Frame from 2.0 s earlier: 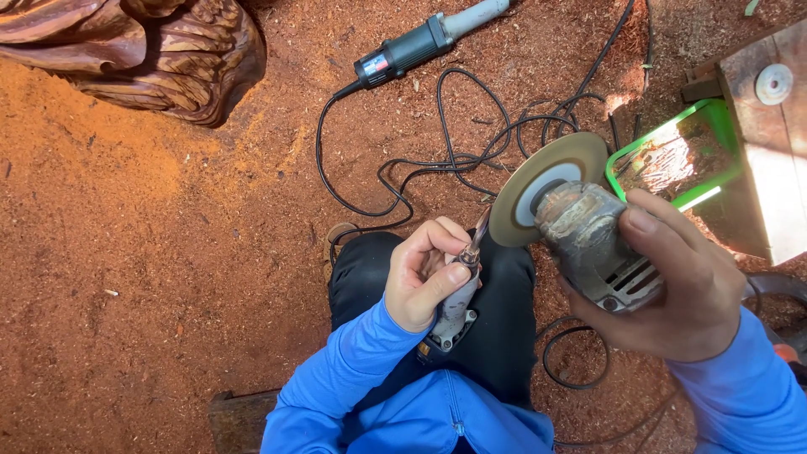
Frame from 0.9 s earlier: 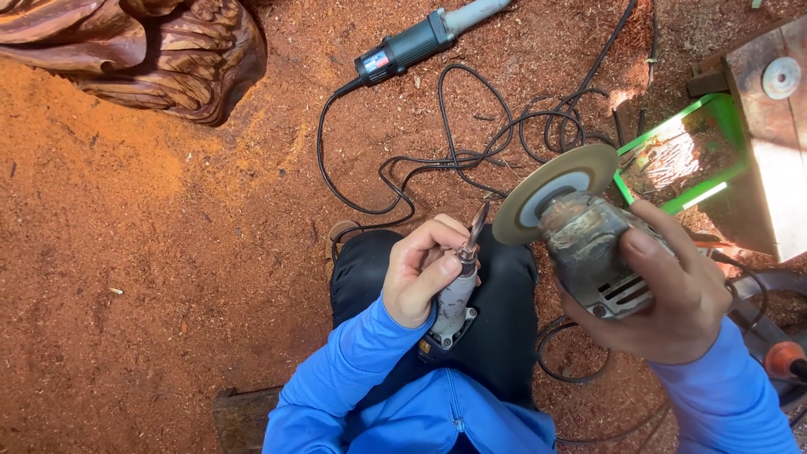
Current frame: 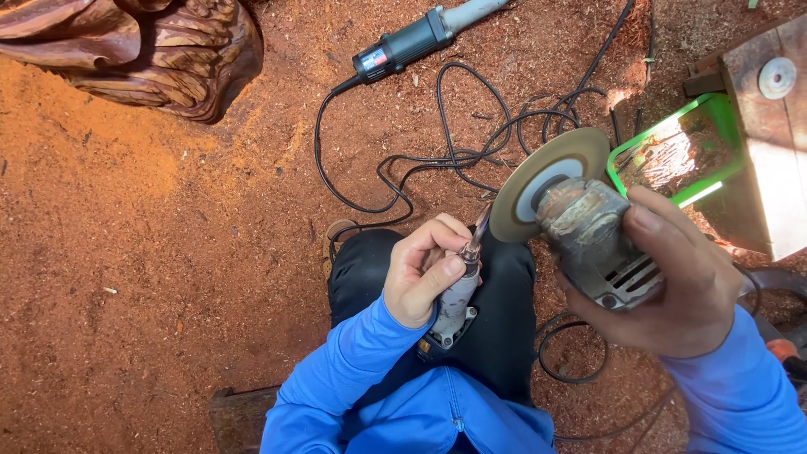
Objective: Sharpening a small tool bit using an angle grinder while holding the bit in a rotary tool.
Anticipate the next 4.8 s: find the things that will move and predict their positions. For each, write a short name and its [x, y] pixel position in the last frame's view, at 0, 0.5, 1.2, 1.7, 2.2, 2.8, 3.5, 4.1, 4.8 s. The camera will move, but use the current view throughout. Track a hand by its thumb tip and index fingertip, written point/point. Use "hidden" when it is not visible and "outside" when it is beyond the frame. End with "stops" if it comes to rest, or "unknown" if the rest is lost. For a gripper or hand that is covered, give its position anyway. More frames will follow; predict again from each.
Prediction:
angle grinder with disc: [590, 232] [597, 224] [596, 240] [586, 241] [586, 233] [590, 222] [591, 221] [582, 237] [646, 192]
right hand: [574, 278]/[636, 216] [576, 276]/[640, 200] [581, 278]/[649, 228] [571, 278]/[632, 228] [569, 272]/[631, 215] [576, 268]/[633, 203] [576, 267]/[637, 203] [568, 280]/[623, 221] [604, 250]/[714, 162]

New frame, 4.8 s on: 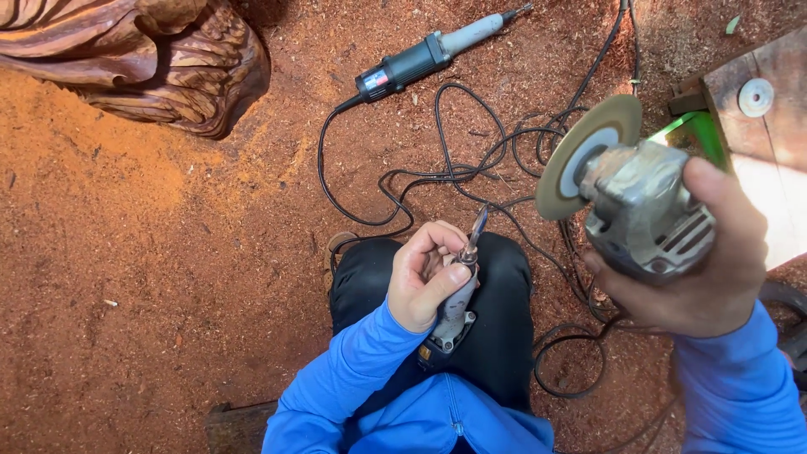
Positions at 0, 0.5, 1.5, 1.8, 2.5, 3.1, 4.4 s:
angle grinder with disc: [634, 202] [586, 245] [575, 247] [571, 250] [584, 232] [584, 231] [649, 237]
left hand: [465, 274]/[460, 251] [457, 266]/[463, 252] [465, 271]/[463, 252] [463, 271]/[462, 251] [463, 270]/[461, 251] [462, 271]/[462, 254] [456, 262]/[478, 256]
right hand: [597, 257]/[693, 173] [573, 283]/[631, 233] [566, 283]/[611, 231] [568, 290]/[602, 237] [572, 274]/[621, 213] [574, 274]/[623, 211] [602, 282]/[713, 222]

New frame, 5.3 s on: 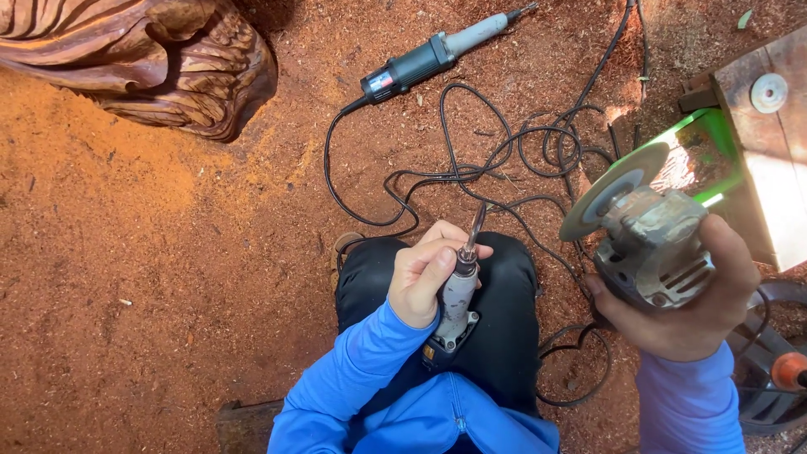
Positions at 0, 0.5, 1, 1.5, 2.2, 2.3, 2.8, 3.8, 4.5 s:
angle grinder with disc: [648, 240] [688, 221] [585, 235] [567, 234] [560, 236] [570, 231] [629, 224] [578, 234] [584, 243]
left hand: [451, 253]/[484, 251] [456, 261]/[465, 257] [450, 255]/[470, 257] [457, 258]/[464, 253] [449, 258]/[458, 253] [448, 254]/[458, 250] [462, 260]/[461, 248] [465, 262]/[463, 253] [465, 265]/[462, 254]
right hand: [602, 277]/[707, 228] [775, 208]/[714, 140] [636, 235]/[572, 181] [622, 231]/[553, 178] [619, 230]/[547, 179] [617, 228]/[560, 167] [584, 270]/[682, 207] [562, 274]/[617, 215] [562, 276]/[625, 227]

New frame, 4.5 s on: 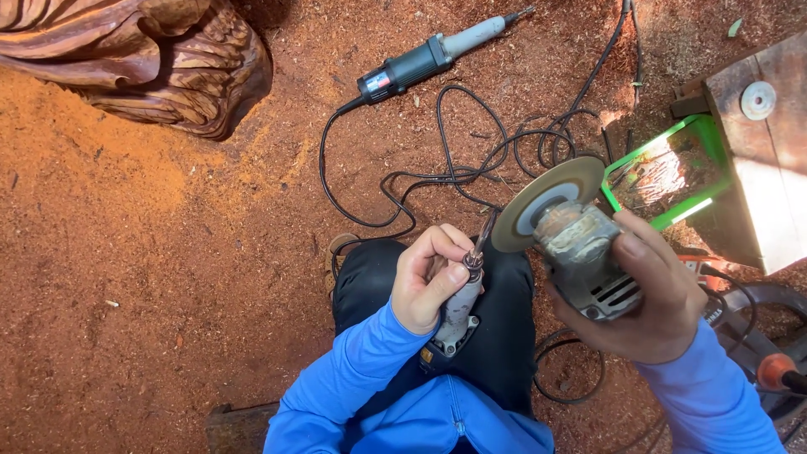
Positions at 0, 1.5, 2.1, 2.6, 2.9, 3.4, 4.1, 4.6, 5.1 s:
angle grinder with disc: [583, 252] [607, 230] [578, 263] [598, 228] [591, 255] [600, 243] [575, 252] [601, 235] [577, 260]
right hand: [560, 285]/[626, 239] [577, 281]/[650, 212] [569, 293]/[615, 254] [571, 277]/[642, 210] [571, 290]/[635, 244] [572, 285]/[645, 230] [565, 291]/[616, 239] [577, 291]/[644, 216] [568, 294]/[612, 250]

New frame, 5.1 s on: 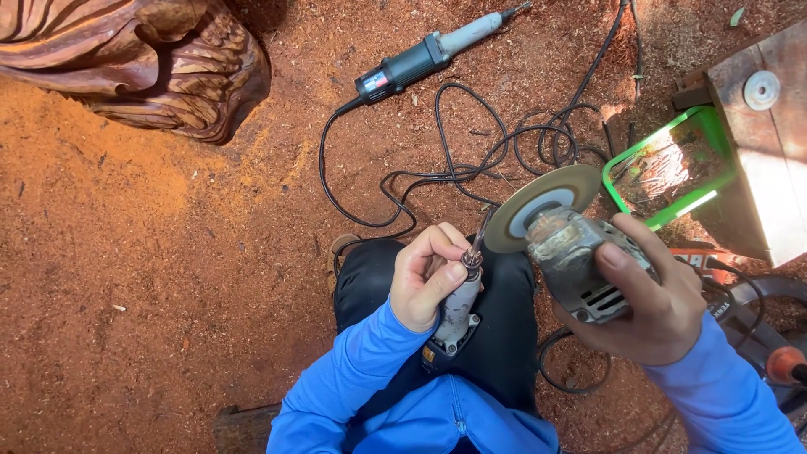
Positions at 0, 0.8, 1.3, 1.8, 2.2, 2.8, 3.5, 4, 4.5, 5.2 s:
angle grinder with disc: [575, 257] [573, 249] [606, 239] [571, 250] [587, 250] [583, 255] [584, 238] [616, 228] [582, 261] [575, 248]
right hand: [568, 291]/[609, 246] [561, 283]/[617, 242] [580, 276]/[650, 222] [566, 290]/[610, 240] [575, 288]/[625, 239] [575, 281]/[634, 234] [572, 282]/[625, 219] [588, 275]/[663, 208] [575, 293]/[609, 252] [568, 287]/[613, 236]

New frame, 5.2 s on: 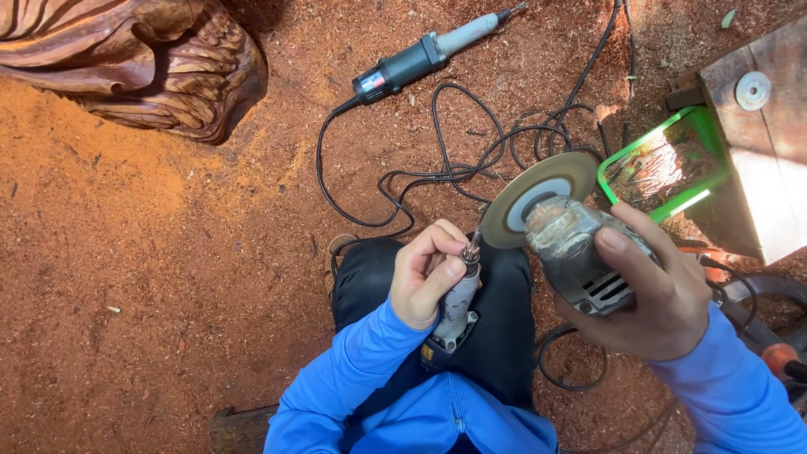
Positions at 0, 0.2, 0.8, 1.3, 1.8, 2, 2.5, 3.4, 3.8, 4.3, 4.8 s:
angle grinder with disc: [574, 246] [576, 243] [587, 250] [572, 250] [584, 232] [609, 225] [574, 246] [579, 239] [567, 248] [576, 243] [585, 244]
right hand: [566, 286]/[611, 233] [567, 283]/[615, 227] [576, 290]/[627, 237] [564, 291]/[608, 236] [567, 284]/[621, 203] [577, 276]/[649, 203] [562, 282]/[614, 232] [564, 279]/[622, 228] [561, 288]/[611, 234] [567, 285]/[614, 227] [575, 284]/[626, 225]

